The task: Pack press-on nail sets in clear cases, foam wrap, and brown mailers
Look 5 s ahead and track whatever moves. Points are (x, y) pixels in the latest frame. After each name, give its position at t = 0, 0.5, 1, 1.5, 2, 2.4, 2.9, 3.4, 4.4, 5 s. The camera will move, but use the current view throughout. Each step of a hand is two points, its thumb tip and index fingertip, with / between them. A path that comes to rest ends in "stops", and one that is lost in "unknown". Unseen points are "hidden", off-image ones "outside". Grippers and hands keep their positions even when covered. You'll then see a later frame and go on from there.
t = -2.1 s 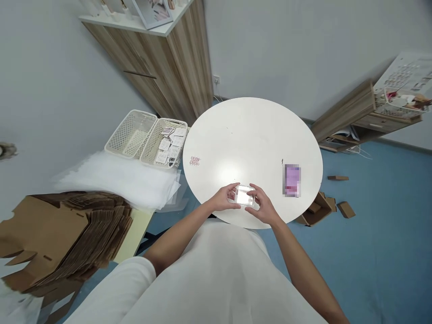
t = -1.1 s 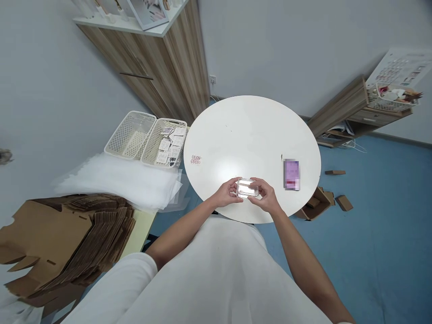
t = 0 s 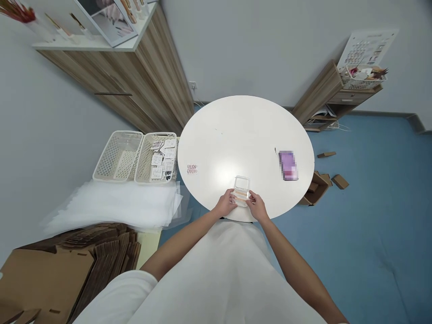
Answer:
clear plastic hinged case: (241, 191) (242, 188) (243, 178) stops
pink press-on nail set card: (192, 168) (192, 168) (192, 168) (192, 168) (192, 168) (194, 169) (200, 175) (238, 188) (243, 183) (242, 183)
left hand: (236, 207)/(235, 190) (239, 205)/(233, 192) (240, 196)/(238, 187) (219, 194)/(217, 186) (191, 176)/(185, 163) (192, 178)/(190, 166) (198, 182)/(196, 169) (232, 196)/(233, 182) (236, 191)/(238, 178) (236, 189)/(238, 187)
right hand: (247, 201)/(247, 192) (251, 201)/(252, 192) (250, 191)/(249, 184) (252, 187)/(253, 179) (204, 178)/(203, 170) (199, 176)/(199, 165) (205, 181)/(205, 167) (243, 196)/(243, 181) (247, 191)/(246, 178) (249, 189)/(247, 179)

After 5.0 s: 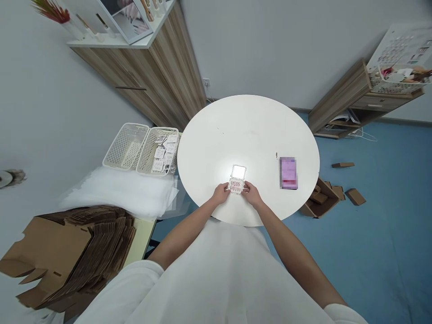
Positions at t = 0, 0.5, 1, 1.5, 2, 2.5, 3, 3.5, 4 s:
clear plastic hinged case: (237, 179) (238, 186) (240, 186) (236, 191) (237, 193) (238, 194) (240, 194) (261, 199) (273, 206)
pink press-on nail set card: (236, 186) (237, 193) (239, 194) (236, 192) (237, 193) (238, 194) (240, 194) (260, 199) (272, 207)
left hand: (230, 192)/(232, 189) (230, 196)/(229, 189) (231, 200)/(230, 190) (229, 198)/(228, 189) (228, 198)/(229, 192) (233, 202)/(229, 193) (234, 201)/(231, 193) (253, 200)/(253, 193) (265, 208)/(269, 200)
right hand: (242, 193)/(243, 182) (248, 193)/(247, 186) (250, 182)/(249, 177) (247, 190)/(246, 183) (246, 198)/(247, 189) (244, 199)/(247, 193) (246, 198)/(249, 193) (264, 209)/(270, 202) (274, 217)/(279, 213)

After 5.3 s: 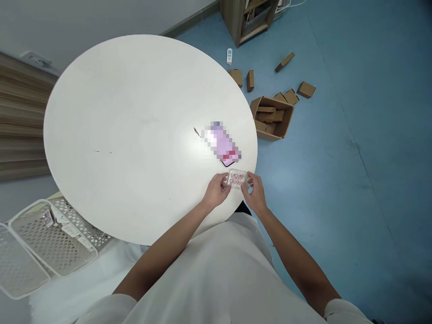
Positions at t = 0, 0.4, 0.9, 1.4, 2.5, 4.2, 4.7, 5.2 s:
clear plastic hinged case: (237, 178) (220, 200) (170, 219) (122, 231) (106, 227) (104, 224) stops
pink press-on nail set card: (237, 178) (220, 200) (170, 219) (122, 231) (106, 227) (104, 224) stops
left hand: (229, 186)/(229, 175) (215, 205)/(214, 192) (166, 228)/(163, 218) (131, 239)/(118, 231) (118, 239)/(100, 231) (23, 282)/(31, 269) (44, 291)/(41, 288) (80, 288)/(78, 281)
right hand: (244, 185)/(248, 172) (224, 208)/(228, 190) (182, 226)/(175, 203) (135, 234)/(122, 216) (126, 228)/(110, 206) (38, 280)/(43, 272) (64, 288)/(71, 284) (89, 276)/(97, 273)

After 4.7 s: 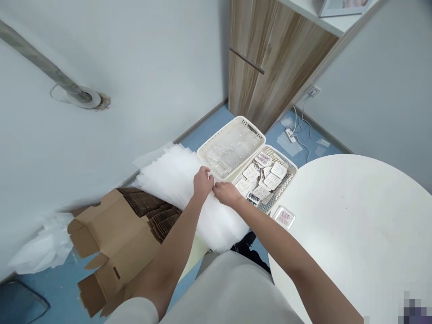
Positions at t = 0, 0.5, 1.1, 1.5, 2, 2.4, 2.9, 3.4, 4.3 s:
clear plastic hinged case: (284, 218) (284, 218) (284, 218) (284, 218) (284, 218) (284, 218) (284, 218) (284, 217) (330, 299)
pink press-on nail set card: (284, 218) (284, 218) (284, 218) (284, 218) (284, 218) (284, 218) (284, 218) (284, 217) (330, 299)
white foam wrap sheet: hidden (218, 222) (223, 226) (257, 211) (316, 263) (333, 275) (328, 277) stops
left hand: (210, 176)/(210, 171) (210, 201)/(214, 194) (209, 221)/(211, 220) (245, 223)/(234, 205) (301, 266)/(302, 244) (309, 282)/(316, 263) (297, 253)/(290, 231) (275, 225)/(271, 207) (311, 305)/(320, 292)
right hand: (217, 194)/(214, 192) (222, 205)/(219, 206) (220, 212)/(224, 195) (285, 229)/(287, 216) (353, 302)/(361, 295) (347, 307)/(370, 306) (336, 287)/(343, 272) (288, 242)/(291, 223) outside/(332, 309)

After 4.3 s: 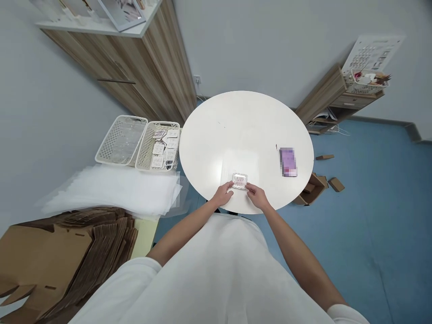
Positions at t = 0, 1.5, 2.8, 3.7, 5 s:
left hand: (231, 193)/(235, 183) (233, 191)/(232, 194) (240, 186)/(238, 184) (235, 186)/(237, 183) (238, 190)/(240, 180)
right hand: (249, 193)/(245, 186) (250, 192)/(251, 196) (247, 185)/(247, 185) (247, 179)/(245, 179) (242, 181)/(239, 180)

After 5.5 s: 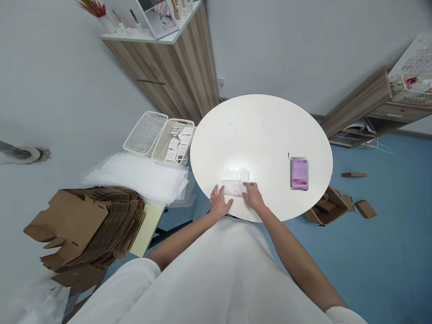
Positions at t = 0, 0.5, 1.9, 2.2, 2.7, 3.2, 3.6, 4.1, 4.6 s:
white foam wrap sheet: (235, 183) (235, 185) (240, 183) (239, 189) (238, 182) (238, 184) (235, 181) (202, 154) (199, 151)
left hand: (230, 200)/(223, 187) (228, 190)/(226, 190) (241, 201)/(242, 186) (236, 200)/(238, 194) (235, 187)/(230, 182) (233, 187)/(228, 183) (229, 184)/(228, 182) (200, 162)/(197, 156) (199, 161)/(194, 152)
right hand: (244, 194)/(244, 184) (243, 196)/(242, 186) (244, 199)/(238, 184) (242, 201)/(241, 197) (242, 187)/(245, 181) (245, 190)/(244, 185) (241, 188)/(241, 184) (207, 162)/(209, 157) (202, 160)/(205, 153)

